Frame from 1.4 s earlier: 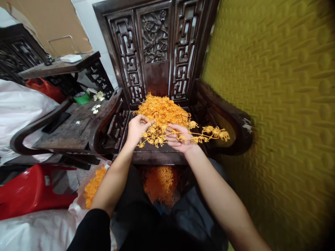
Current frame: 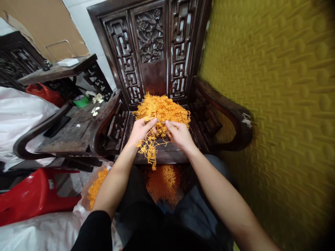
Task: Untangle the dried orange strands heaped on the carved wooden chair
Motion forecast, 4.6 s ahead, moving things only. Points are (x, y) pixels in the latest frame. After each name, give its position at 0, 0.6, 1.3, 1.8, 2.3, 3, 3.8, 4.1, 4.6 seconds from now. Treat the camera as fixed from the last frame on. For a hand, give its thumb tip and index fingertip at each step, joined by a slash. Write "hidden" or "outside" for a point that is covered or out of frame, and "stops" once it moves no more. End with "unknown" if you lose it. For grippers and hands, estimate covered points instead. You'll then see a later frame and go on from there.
orange branching sprig: (151, 145) (157, 153) (156, 156) (155, 154) (153, 142) (157, 149) (157, 144) (142, 129) (155, 143)
left hand: (158, 119)/(157, 123) (158, 129)/(160, 131) (156, 131)/(158, 133) (161, 129)/(160, 132) (158, 123)/(158, 126) (170, 130)/(167, 133) (162, 122)/(153, 123) (145, 114)/(133, 121) (159, 120)/(154, 119)
right hand: (165, 122)/(161, 128) (160, 130)/(166, 113) (157, 129)/(159, 121) (170, 120)/(168, 116) (176, 118)/(174, 112) unknown

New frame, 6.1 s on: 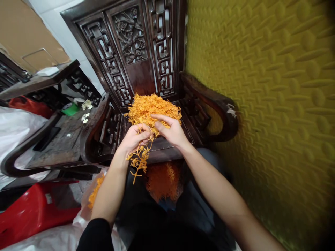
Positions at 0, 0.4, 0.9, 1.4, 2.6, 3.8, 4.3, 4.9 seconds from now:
orange branching sprig: (140, 155) (145, 153) (138, 154) (150, 146) (148, 140) (145, 144) (137, 146) (143, 182)
left hand: (151, 133)/(148, 136) (154, 132)/(148, 135) (153, 132)/(146, 134) (156, 137)/(155, 119) (143, 117)/(142, 115) (150, 139)/(154, 139) (139, 128)/(143, 114) (160, 164)/(162, 162)
right hand: (153, 123)/(152, 120) (153, 128)/(153, 125) (189, 101)/(186, 106) (156, 128)/(155, 123) (147, 131)/(150, 135) (156, 126)/(158, 129) (168, 115)/(167, 114) (151, 122)/(151, 118)

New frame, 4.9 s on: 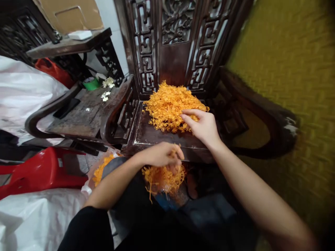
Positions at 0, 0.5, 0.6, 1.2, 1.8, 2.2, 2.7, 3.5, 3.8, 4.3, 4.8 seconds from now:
orange branching sprig: (160, 176) (164, 164) (162, 162) (146, 167) (172, 127) (204, 113) (182, 122) (181, 118) (187, 116) (184, 120) (173, 118)
left hand: (183, 163)/(183, 161) (166, 179)/(166, 180) (167, 177)/(167, 179) (169, 151)/(165, 156) (151, 103)/(160, 110) (161, 96)/(161, 99) (185, 125)/(176, 124) (174, 104)/(168, 116) (183, 107)/(176, 118) (185, 122)/(182, 121) (165, 110)/(166, 114)
right hand: (180, 115)/(180, 111) (141, 114)/(142, 111) (142, 113)/(143, 112) (141, 104)/(147, 109) (176, 137)/(172, 122) (205, 104)/(207, 111) (187, 115)/(186, 120) (189, 113)/(188, 116) (201, 105)/(202, 109) (195, 112)/(192, 120) (190, 112)/(192, 121)

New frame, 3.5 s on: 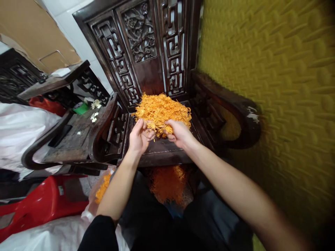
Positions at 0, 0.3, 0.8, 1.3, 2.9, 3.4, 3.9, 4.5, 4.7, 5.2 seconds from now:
orange branching sprig: (158, 128) (162, 125) (162, 129) (151, 129) (174, 126) (168, 126) (162, 125) (163, 132) (158, 133) (158, 134)
left hand: (144, 118)/(144, 128) (153, 120)/(151, 129) (160, 131)/(159, 130) (139, 125)/(141, 128) (169, 120)/(171, 134) unknown
right hand: (166, 121)/(166, 124) (174, 112)/(176, 116) (171, 120)/(171, 126) (167, 120)/(171, 128) (86, 195)/(88, 194) (86, 188)/(80, 186) unknown

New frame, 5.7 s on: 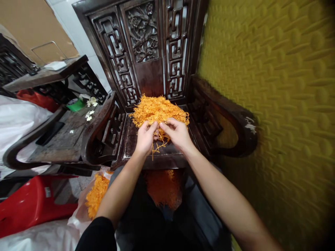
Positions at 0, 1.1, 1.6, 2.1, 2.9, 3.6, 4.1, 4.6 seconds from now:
orange branching sprig: (159, 138) (152, 138) (154, 140) (152, 145) (158, 154) (160, 142) (161, 141) (174, 194)
left hand: (159, 121)/(155, 125) (149, 122)/(144, 127) (155, 130)/(150, 134) (157, 134)/(151, 138) (164, 145)/(159, 146) (158, 127)/(160, 128) (158, 126)/(156, 127) (173, 187)/(175, 189)
right hand: (161, 123)/(162, 126) (176, 115)/(178, 124) (175, 117)/(171, 122) unknown

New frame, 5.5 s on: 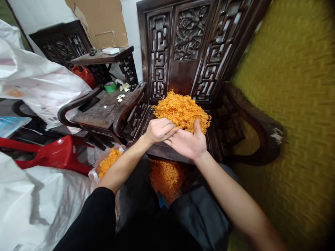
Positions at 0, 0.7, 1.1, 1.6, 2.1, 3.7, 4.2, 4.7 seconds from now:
orange branching sprig: hidden hidden hidden hidden hidden (167, 104) (178, 48) outside
left hand: (175, 131)/(174, 132) (118, 151)/(114, 151) (125, 163)/(121, 157) (127, 168)/(116, 162) (119, 162)/(114, 160) (180, 128)/(180, 121) unknown
right hand: (193, 119)/(165, 130) (193, 119)/(171, 120) (190, 118)/(168, 120) (192, 119)/(170, 122) (199, 116)/(179, 119) (173, 99)/(170, 98) (182, 24)/(186, 36) outside

